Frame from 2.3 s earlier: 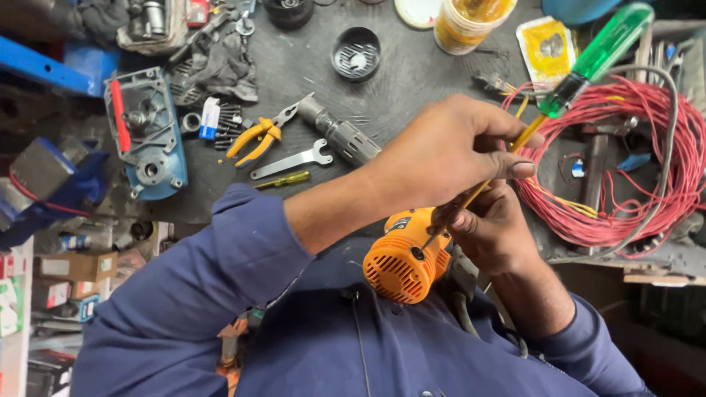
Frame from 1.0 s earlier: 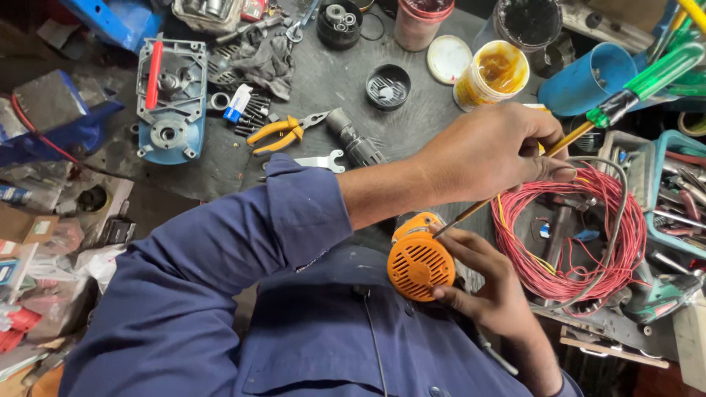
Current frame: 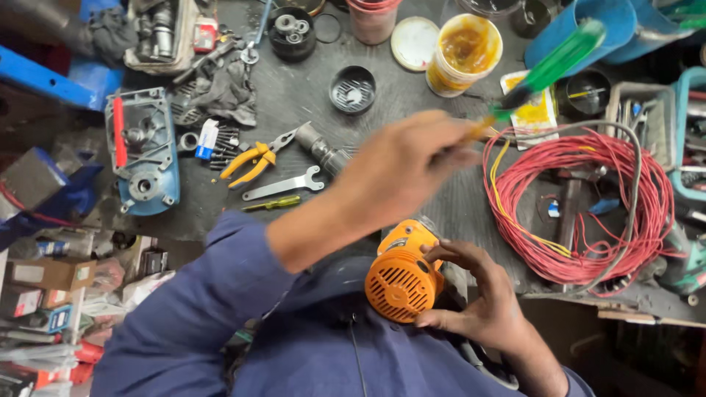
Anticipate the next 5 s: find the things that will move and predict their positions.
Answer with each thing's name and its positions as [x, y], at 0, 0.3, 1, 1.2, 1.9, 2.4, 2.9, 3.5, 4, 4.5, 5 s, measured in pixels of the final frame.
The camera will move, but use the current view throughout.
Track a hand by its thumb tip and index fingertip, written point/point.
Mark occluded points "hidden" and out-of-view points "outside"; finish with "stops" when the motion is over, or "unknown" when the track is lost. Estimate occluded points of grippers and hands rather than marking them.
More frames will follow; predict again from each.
green-handled screwdriver with yellow shaft: [490, 121] [258, 126] [235, 141] [235, 141] [236, 105] [248, 133] stops
orange and grey demolition hammer: [406, 238] [396, 239] [395, 228] [405, 207] [396, 195] [388, 193] [400, 195] [406, 195] stops
red-handled screwdriver: hidden outside outside outside outside outside outside outside [501, 216] [500, 225] [510, 226]
left hand: [470, 163]/[472, 138] [252, 135]/[262, 120] [295, 216]/[300, 201] [287, 214]/[294, 199] [219, 133]/[219, 128] [318, 198]/[321, 190] [430, 266]/[441, 248] [433, 259]/[444, 243] [458, 251]/[465, 240] [457, 249]/[461, 237] [443, 251]/[454, 239]
right hand: [424, 324]/[445, 247] [510, 272]/[504, 275] [460, 249]/[443, 251] [483, 215]/[449, 219] [451, 253]/[448, 242] [675, 265]/[684, 265] outside outside [577, 254]/[526, 206] [593, 276]/[516, 216] [571, 307]/[543, 314]

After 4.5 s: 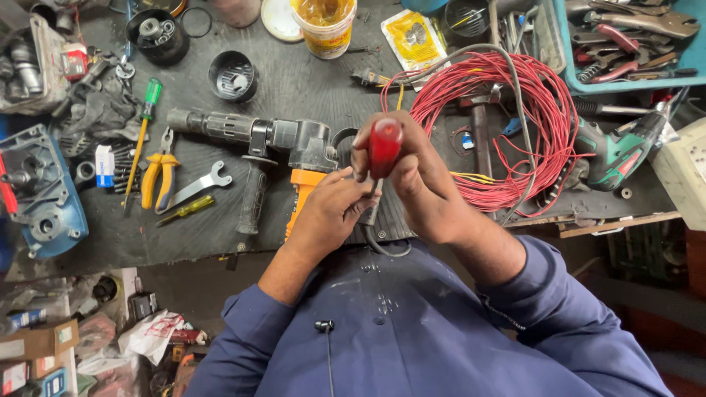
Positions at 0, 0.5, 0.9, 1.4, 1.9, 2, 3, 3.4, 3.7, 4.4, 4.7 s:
orange and grey demolition hammer: [312, 163] [311, 165] [233, 147] [295, 149] [308, 136] [302, 135] [312, 160] stops
red-handled screwdriver: [379, 163] [384, 163] [388, 162] [375, 194] [355, 166] [353, 162] [378, 198] [385, 200] [395, 201] [388, 208] [385, 210]
left hand: [373, 203]/[374, 190] [364, 208]/[369, 194] [357, 212]/[393, 175] [421, 207]/[402, 160] [393, 191]/[396, 124] [398, 196]/[407, 133] [356, 207]/[380, 198] [349, 208]/[364, 199] [333, 219]/[342, 135] [384, 222]/[432, 199] [413, 251]/[415, 185]
right hand: [415, 176]/[363, 144] [391, 211]/[404, 232] [458, 135]/[402, 135] [386, 207]/[380, 190] [379, 208]/[369, 200] [379, 206]/[367, 198] [402, 185]/[397, 170] [397, 211]/[384, 202] [450, 178]/[381, 184] [355, 239]/[336, 192] [338, 229]/[353, 191]

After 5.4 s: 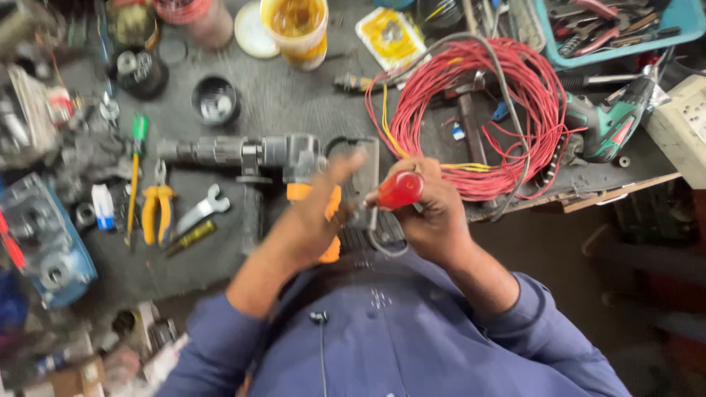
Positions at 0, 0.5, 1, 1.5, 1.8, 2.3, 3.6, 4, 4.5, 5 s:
red-handled screwdriver: [388, 195] [376, 198] [378, 201] [374, 185] [381, 198] [378, 179] [486, 132] [424, 143] [436, 115] [414, 119]
left hand: [366, 210]/[359, 159] [375, 215]/[376, 192] [377, 214]/[385, 201] [373, 201]/[373, 189] [374, 212]/[381, 194] [368, 214]/[369, 201] [366, 207]/[367, 203] [369, 209]/[365, 204] [374, 214]/[366, 202] [378, 216]/[361, 198]
right hand: [379, 203]/[377, 199] [368, 208]/[375, 192] [367, 211]/[375, 197] [373, 202]/[368, 183] [362, 207]/[366, 192] [381, 192]/[369, 180] [451, 163]/[450, 143] [428, 167]/[423, 158] [427, 152]/[443, 119] [415, 152]/[421, 119]

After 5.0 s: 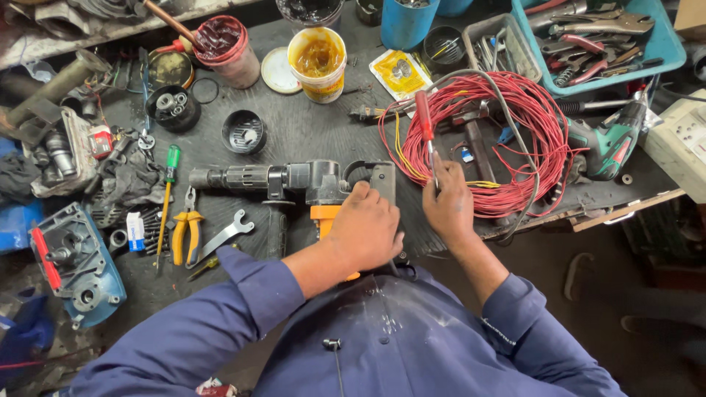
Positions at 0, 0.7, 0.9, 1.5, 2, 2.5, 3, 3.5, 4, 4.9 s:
red-handled screwdriver: [429, 143] [375, 160] [379, 158] stops
left hand: [395, 236]/[379, 219] [395, 235]/[387, 222] [391, 239]/[383, 231] [397, 233]/[387, 216] [394, 216]/[391, 207] [388, 224]/[379, 221] [390, 229]/[377, 219] [395, 219]/[389, 208] [393, 223]/[383, 212] [403, 225]/[379, 207]
right hand: [428, 176]/[433, 145] [405, 201]/[397, 181] [407, 186]/[397, 169] [396, 211]/[383, 211] [398, 199]/[385, 197] [399, 199]/[386, 196] [399, 191]/[386, 195] stops

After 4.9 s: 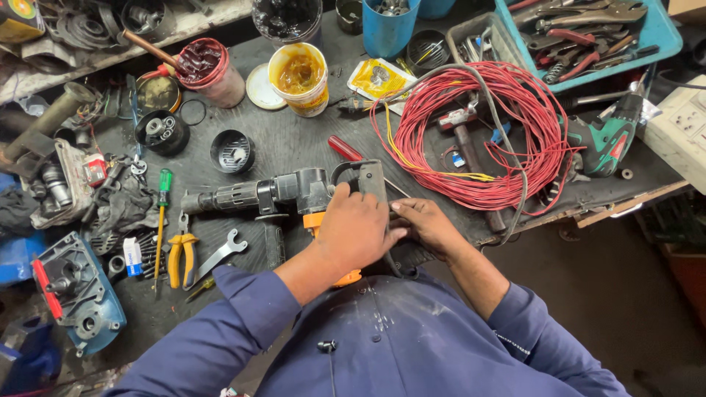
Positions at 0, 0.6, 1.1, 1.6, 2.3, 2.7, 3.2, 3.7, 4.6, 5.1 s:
orange and grey demolition hammer: [317, 205] [316, 206] [317, 206] [316, 205] [315, 204] [315, 204] [335, 215] [324, 206] [316, 200] [316, 200]
red-handled screwdriver: [370, 167] [370, 167] [370, 167] [370, 167] [370, 167] [370, 167] [370, 167] [370, 167] [360, 157] [370, 113]
left hand: [397, 235]/[372, 217] [391, 232]/[383, 216] [389, 237]/[382, 217] [399, 235]/[365, 229] [392, 237]/[374, 219] [392, 238]/[380, 220] [348, 191]/[346, 187] [245, 166]/[243, 159] [313, 198]/[314, 196] [361, 231]/[366, 212]
right hand: [391, 200]/[376, 205] [393, 201]/[379, 206] [394, 200]/[380, 207] [391, 199]/[375, 206] [394, 195]/[381, 201] [394, 197]/[382, 203] [405, 198]/[388, 201] [399, 208]/[394, 210] [366, 152]/[377, 145] [366, 51]/[364, 58]

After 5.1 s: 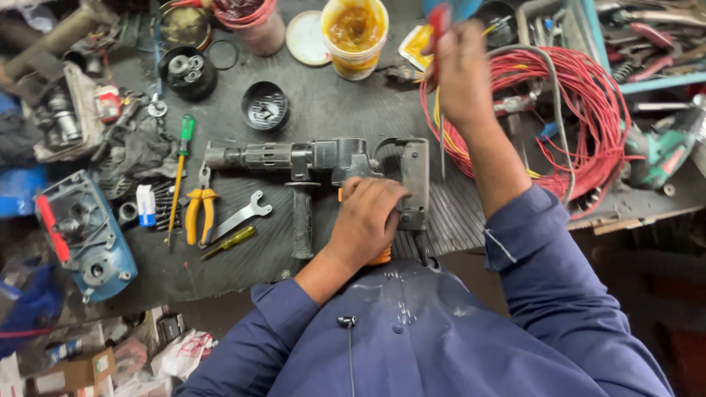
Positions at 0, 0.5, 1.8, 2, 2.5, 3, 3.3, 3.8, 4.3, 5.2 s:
orange and grey demolition hammer: [351, 172] [344, 173] [347, 171] [373, 175] stops
red-handled screwdriver: [439, 88] [446, 159] [439, 136] [438, 133] [441, 202] [448, 202] [448, 199] [447, 192] [439, 185] [429, 176]
left hand: [395, 212]/[406, 194] [417, 194]/[415, 183] [408, 202]/[416, 187] [402, 163]/[407, 134] [448, 220]/[485, 198] [455, 228]/[497, 179] [468, 195]/[493, 152] [470, 230]/[490, 175] [459, 227]/[506, 186] [420, 191]/[411, 173]
right hand: [442, 15]/[434, 23] [491, 157]/[430, 166] [422, 164]/[424, 204] [438, 120]/[426, 131] [416, 259]/[411, 178] [404, 212]/[403, 165] [382, 207]/[414, 159] [394, 202]/[412, 150] [403, 200]/[445, 157] [408, 187]/[424, 174]

